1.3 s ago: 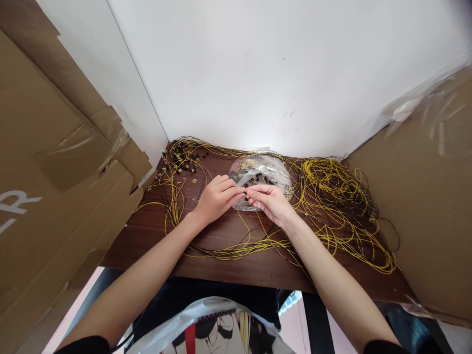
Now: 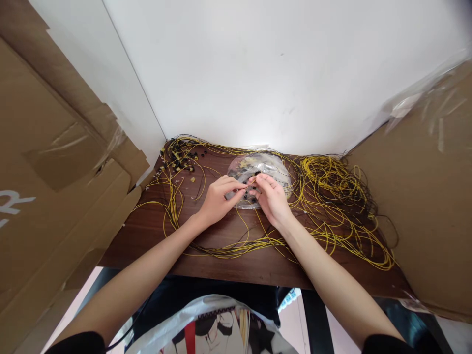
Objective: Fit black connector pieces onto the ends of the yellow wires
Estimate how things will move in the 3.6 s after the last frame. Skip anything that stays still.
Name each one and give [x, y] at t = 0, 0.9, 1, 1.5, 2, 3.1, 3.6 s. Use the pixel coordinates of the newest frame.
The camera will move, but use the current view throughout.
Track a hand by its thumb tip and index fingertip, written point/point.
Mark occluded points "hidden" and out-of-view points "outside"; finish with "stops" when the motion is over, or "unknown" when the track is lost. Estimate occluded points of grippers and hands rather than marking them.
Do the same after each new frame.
left hand: [244, 190]/[249, 190] [247, 187]/[247, 203] [248, 189]/[248, 204] [247, 192]/[249, 195] [246, 189]/[248, 194] [245, 192]/[246, 193] [243, 188]/[245, 190]
right hand: [256, 178]/[256, 180] [264, 175]/[264, 175] [263, 175]/[264, 175] [266, 172]/[268, 173] [259, 177]/[258, 179] [256, 180]/[262, 178] [246, 189]/[248, 187]

